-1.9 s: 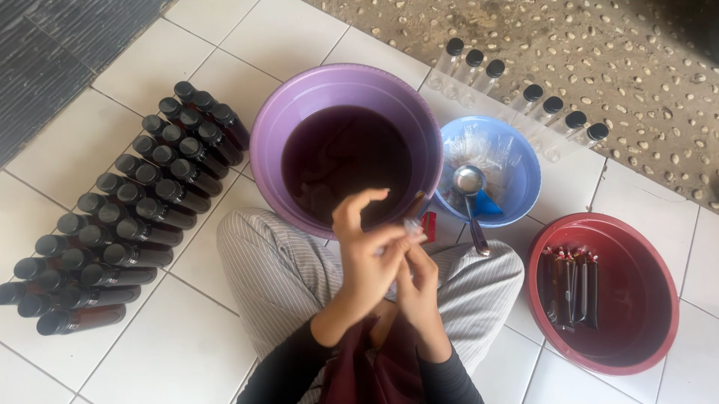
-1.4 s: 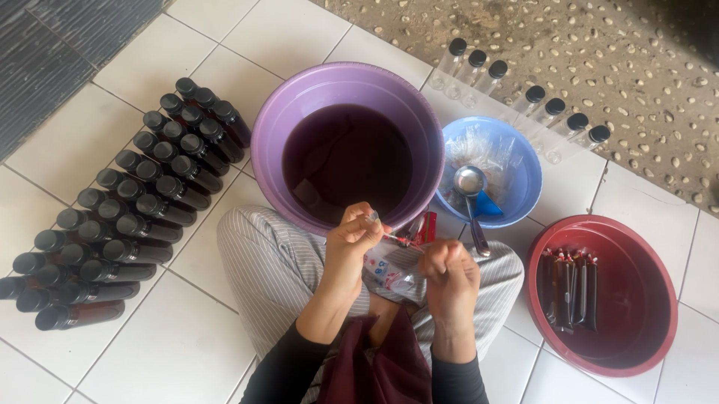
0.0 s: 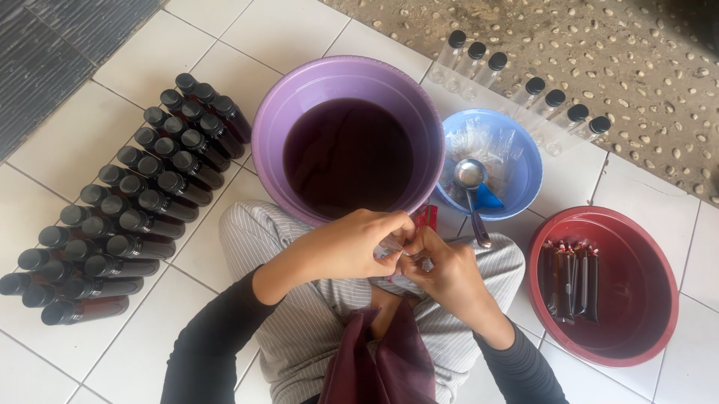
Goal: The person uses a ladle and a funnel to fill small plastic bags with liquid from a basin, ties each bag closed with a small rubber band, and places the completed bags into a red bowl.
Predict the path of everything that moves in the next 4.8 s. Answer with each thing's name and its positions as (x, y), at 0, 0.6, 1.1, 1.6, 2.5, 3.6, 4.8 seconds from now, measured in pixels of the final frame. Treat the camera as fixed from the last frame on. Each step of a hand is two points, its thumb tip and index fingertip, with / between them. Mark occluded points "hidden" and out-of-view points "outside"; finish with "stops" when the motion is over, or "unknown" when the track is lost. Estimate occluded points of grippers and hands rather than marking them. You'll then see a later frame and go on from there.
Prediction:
small plastic bag of dark liquid: (395, 249) (406, 258) (408, 266) (409, 278) (407, 214) (399, 223) (411, 303)
small red rubber band: hidden hidden hidden hidden (442, 232) (422, 227) (411, 266)
left hand: (396, 259)/(413, 239) (412, 264)/(412, 254) (418, 276)/(419, 246) (412, 273)/(406, 256) (429, 258)/(440, 259) (399, 241)/(387, 241) (403, 260)/(396, 269)
right hand: (397, 256)/(408, 255) (402, 263)/(399, 260) (417, 252)/(410, 249) (409, 252)/(399, 248) (440, 225)/(462, 205) (418, 231)/(442, 226) (462, 254)/(439, 256)

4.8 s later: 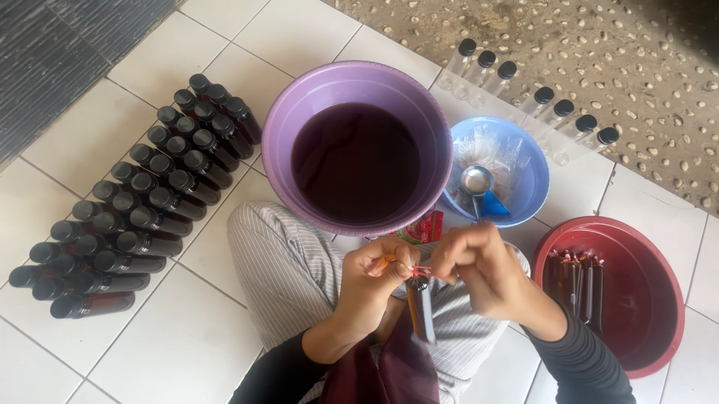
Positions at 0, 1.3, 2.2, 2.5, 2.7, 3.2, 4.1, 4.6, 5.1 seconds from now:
small plastic bag of dark liquid: (420, 307) (411, 264) (411, 262) (411, 259) (411, 259) (417, 235) (415, 270) (401, 227) (420, 243)
small red rubber band: (420, 270) hidden hidden hidden hidden (421, 237) (432, 267) (415, 237) (425, 243)
left hand: (413, 265)/(406, 273) (403, 247)/(393, 248) (410, 236)/(408, 237) (402, 237)/(406, 243) (404, 239)/(408, 247) (418, 250)/(416, 241) (413, 254)/(416, 265) (403, 243)/(400, 238) (422, 256)/(407, 240)
right hand: (471, 260)/(449, 262) (436, 246)/(405, 224) (424, 253)/(427, 260) (431, 253)/(434, 223) (443, 251)/(427, 213) (428, 244)/(435, 229) (455, 247)/(455, 235) (440, 249)/(454, 217) (437, 257)/(476, 252)

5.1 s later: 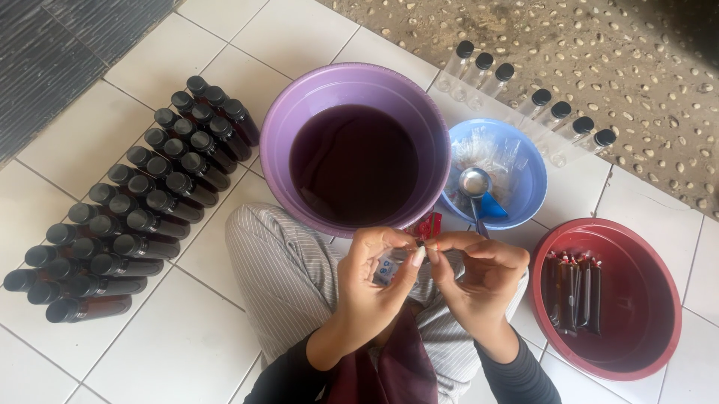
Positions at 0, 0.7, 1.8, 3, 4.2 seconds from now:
small plastic bag of dark liquid: (418, 246) (417, 289) (408, 297) (515, 253) (596, 298)
small red rubber band: (424, 246) (428, 269) (425, 265) (521, 222) (598, 267)
left hand: (420, 258)/(406, 243) (421, 259)/(408, 241) (413, 253)/(404, 244) (520, 280)/(518, 240) (554, 318)/(576, 306)
right hand: (435, 260)/(474, 255) (447, 267)/(436, 263) (432, 259)/(427, 256) (507, 293)/(503, 284) (565, 316)/(583, 308)

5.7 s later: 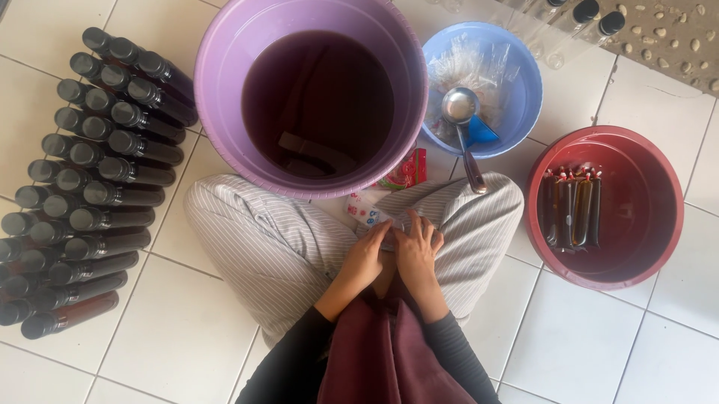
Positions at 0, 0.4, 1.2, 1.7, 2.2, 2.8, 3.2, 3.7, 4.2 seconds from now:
empty clear plastic bag: hidden hidden hidden (395, 233) (407, 227) (449, 213) (439, 197) (443, 181) (439, 174)
blue plastic funnel: (480, 131) (480, 131) (480, 131) (480, 131) (480, 131) (480, 131) (480, 131) (476, 140) (497, 112)
left hand: (376, 250)/(392, 222) (375, 246)/(388, 220) (376, 247)/(391, 221) (397, 244)/(395, 226) (397, 238)/(394, 236) (411, 246)/(401, 258) (422, 218)/(431, 235) (447, 174)/(445, 151) (446, 169)/(447, 165)
right hand: (397, 242)/(394, 236) (399, 244)/(397, 240) (396, 239)/(399, 238) (395, 231)/(400, 234) (424, 212)/(426, 218) (513, 158)/(505, 170) (463, 168)/(456, 184) (479, 155)/(486, 144) (499, 134)/(505, 135)

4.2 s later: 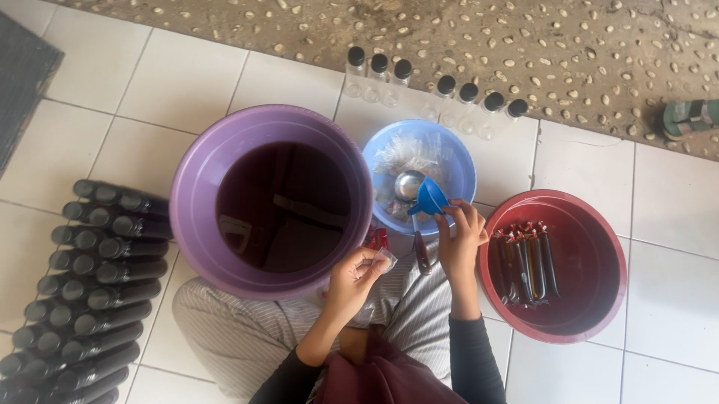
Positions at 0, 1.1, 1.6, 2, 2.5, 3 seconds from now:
empty clear plastic bag: (382, 267) (328, 305) (345, 311) (359, 329) (362, 316) (364, 305)
blue plastic funnel: (430, 198) (364, 260) (365, 270) (373, 283) (379, 260) (367, 256)
left hand: (387, 263)/(388, 258) (329, 293)/(332, 285) (351, 297)/(353, 286) (370, 291)/(344, 254) (377, 276)/(351, 246) (366, 274)/(342, 241)
right hand: (436, 216)/(441, 216) (385, 280)/(385, 282) (385, 291)/(382, 294) (420, 280)/(407, 271) (429, 263)/(420, 228) (410, 243)/(406, 239)

